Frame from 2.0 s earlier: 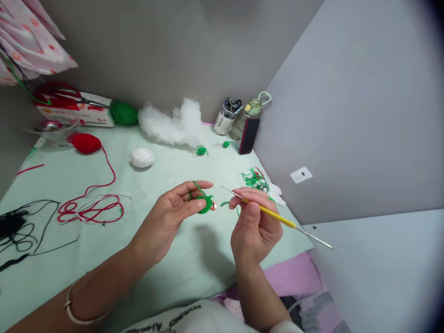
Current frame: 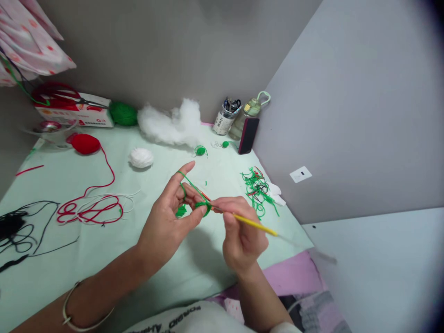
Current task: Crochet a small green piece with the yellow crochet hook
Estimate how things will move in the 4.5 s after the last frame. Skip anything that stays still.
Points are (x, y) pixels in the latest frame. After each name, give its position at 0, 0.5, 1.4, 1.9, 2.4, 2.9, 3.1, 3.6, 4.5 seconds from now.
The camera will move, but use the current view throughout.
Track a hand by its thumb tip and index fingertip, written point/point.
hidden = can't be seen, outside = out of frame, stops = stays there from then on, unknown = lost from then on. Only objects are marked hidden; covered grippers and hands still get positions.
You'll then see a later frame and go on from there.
yellow crochet hook: (257, 226) (253, 203) (253, 194) (258, 209) (262, 209) (240, 223) (251, 204) (254, 193) (257, 209)
small green crochet piece: (204, 208) (207, 207) (206, 204) (202, 204) (202, 199) (203, 204) (202, 203) (203, 204) (201, 200)
green working yarn strand: (187, 179) (196, 186) (197, 186) (195, 186) (195, 183) (199, 188) (196, 185) stops
left hand: (211, 204)/(192, 163) (212, 199)/(205, 174) (209, 199)/(211, 183) (206, 203)/(208, 185) (207, 196)/(210, 180) stops
right hand: (224, 213)/(215, 207) (232, 200)/(222, 199) (238, 192)/(225, 196) (234, 203)/(223, 201) (235, 202)/(223, 198) (220, 207)/(211, 200) (230, 199)/(219, 198) (240, 191)/(226, 195) (233, 201)/(222, 197)

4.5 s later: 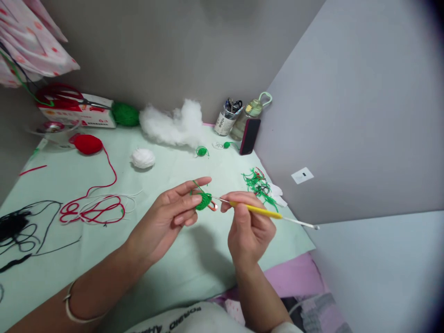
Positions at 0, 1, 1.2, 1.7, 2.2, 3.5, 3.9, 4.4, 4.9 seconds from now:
yellow crochet hook: (259, 211) (256, 199) (252, 193) (223, 236) (249, 192) (237, 218) (245, 191) (249, 193) (243, 183)
small green crochet piece: (203, 201) (204, 208) (205, 208) (199, 208) (193, 193) (196, 193) (200, 198) (193, 192) (199, 197)
green working yarn strand: (197, 185) (200, 187) (200, 186) (197, 185) (190, 178) (186, 178) (192, 179) (189, 178) (194, 180)
left hand: (208, 197)/(212, 184) (212, 203)/(216, 183) (213, 204)/(218, 185) (206, 192)/(207, 179) (201, 188)/(205, 176) (201, 192)/(200, 175) (203, 190)/(206, 173) (200, 189)/(205, 179) (201, 193)/(208, 179)
right hand: (235, 202)/(224, 199) (240, 195)/(230, 197) (241, 192)/(230, 197) (213, 205)/(201, 199) (225, 189)/(216, 187) (209, 203)/(197, 197) (226, 187)/(214, 190) (223, 190)/(213, 187) (228, 181)/(217, 188)

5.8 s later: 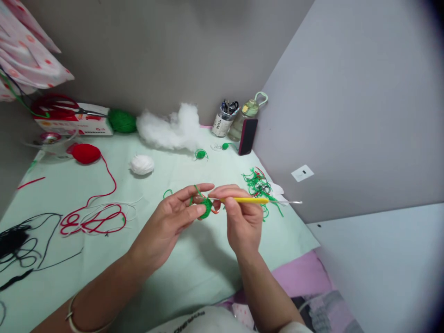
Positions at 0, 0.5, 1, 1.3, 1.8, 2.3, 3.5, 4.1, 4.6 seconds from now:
yellow crochet hook: (250, 200) (257, 202) (243, 189) (235, 189) (227, 186) (232, 187) (250, 195) (255, 196) (250, 197)
left hand: (209, 201)/(211, 184) (207, 197)/(209, 186) (214, 208)/(213, 184) (219, 215)/(213, 186) (202, 192)/(213, 186) (204, 192)/(210, 184) (205, 198)/(205, 182) stops
right hand: (230, 197)/(218, 198) (229, 199)/(220, 197) (228, 188)/(220, 192) (223, 187)/(216, 192) (219, 184)/(213, 191) (220, 185)/(213, 189) (234, 191)/(223, 192) (236, 193)/(224, 196) (232, 194)/(221, 197)

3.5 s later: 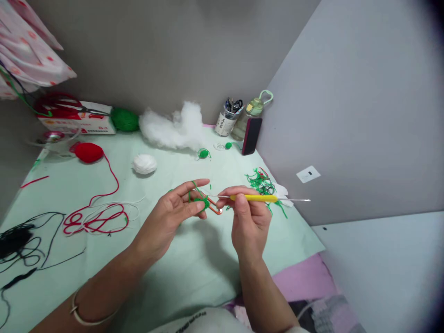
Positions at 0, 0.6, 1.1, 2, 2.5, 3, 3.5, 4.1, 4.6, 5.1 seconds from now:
yellow crochet hook: (257, 198) (263, 200) (257, 200) (239, 193) (248, 190) (277, 190) (257, 200) (275, 209) (253, 190) (252, 191)
small green crochet piece: (203, 203) (203, 205) (203, 206) (207, 206) (229, 206) (279, 250) (233, 254) (223, 221) (202, 206) (194, 197)
green working yarn strand: (196, 186) (195, 186) (196, 186) (191, 182) (201, 183) (162, 172) (183, 268) (211, 194) (197, 183) (188, 179)
left hand: (209, 200)/(209, 183) (207, 199)/(210, 182) (208, 201)/(211, 183) (216, 206)/(195, 168) (217, 207)/(206, 173) (151, 172)/(149, 167) (174, 176)/(182, 227) (214, 210)/(228, 189) (207, 204)/(209, 177) (198, 199)/(202, 176)
right hand: (239, 193)/(228, 194) (242, 195)/(229, 198) (237, 197)/(226, 200) (230, 189)/(220, 194) (244, 185)/(235, 190) (278, 205)/(269, 220) (248, 207)/(235, 222) (252, 205)/(238, 210) (238, 186)/(225, 193) (230, 189)/(216, 192)

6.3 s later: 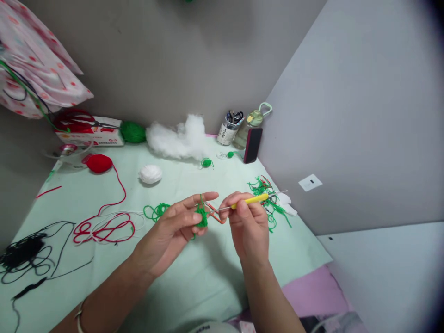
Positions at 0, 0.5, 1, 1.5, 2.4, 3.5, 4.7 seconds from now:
yellow crochet hook: (252, 201) (252, 203) (237, 245) (245, 213) (250, 199) (251, 225) (257, 208)
small green crochet piece: (201, 218) (205, 213) (201, 211) (203, 208) (206, 214) (200, 211) (206, 216)
green working yarn strand: (202, 199) (198, 196) (193, 195) (194, 193) (199, 195) (195, 196) (196, 195)
left hand: (208, 212)/(216, 197) (208, 206)/(212, 192) (209, 210)/(206, 189) (210, 209)/(207, 186) (212, 213)/(210, 189) (204, 212)/(207, 196) (206, 210)/(208, 194)
right hand: (238, 199)/(227, 206) (234, 201)/(224, 204) (214, 219)/(203, 217) (217, 208)/(208, 206) (235, 198)/(225, 203) (223, 219)/(211, 215) (237, 206)/(224, 210)

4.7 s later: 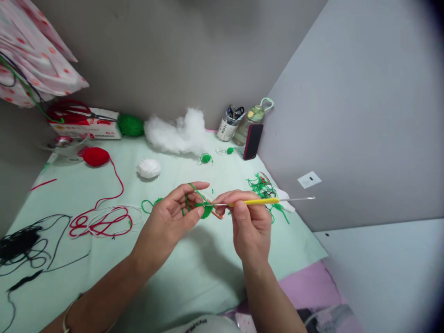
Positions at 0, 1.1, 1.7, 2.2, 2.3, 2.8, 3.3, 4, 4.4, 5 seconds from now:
yellow crochet hook: (258, 202) (254, 234) (255, 205) (256, 210) (255, 202) (237, 248) (253, 212) (256, 205) (246, 211) (255, 200)
small green crochet piece: (205, 210) (207, 213) (201, 217) (211, 214) (211, 212) (204, 210) (207, 208) (206, 215) (212, 217) (205, 211)
green working yarn strand: (195, 189) (198, 191) (197, 193) (202, 194) (201, 192) (196, 190) (198, 191) stops
left hand: (205, 204)/(208, 187) (209, 204)/(211, 185) (209, 210)/(214, 186) (213, 209)/(216, 190) (209, 207)/(212, 188) (211, 207)/(209, 185) (214, 206)/(212, 186) (209, 206)/(216, 190) (216, 211)/(217, 190) (213, 213)/(213, 187)
right hand: (238, 199)/(224, 203) (226, 216)/(213, 212) (234, 203)/(224, 206) (231, 204)/(222, 204) (237, 199)/(227, 201) (215, 218)/(203, 216) (222, 207)/(211, 204) (237, 200)/(226, 202) (226, 205)/(216, 204) (239, 200)/(227, 207)

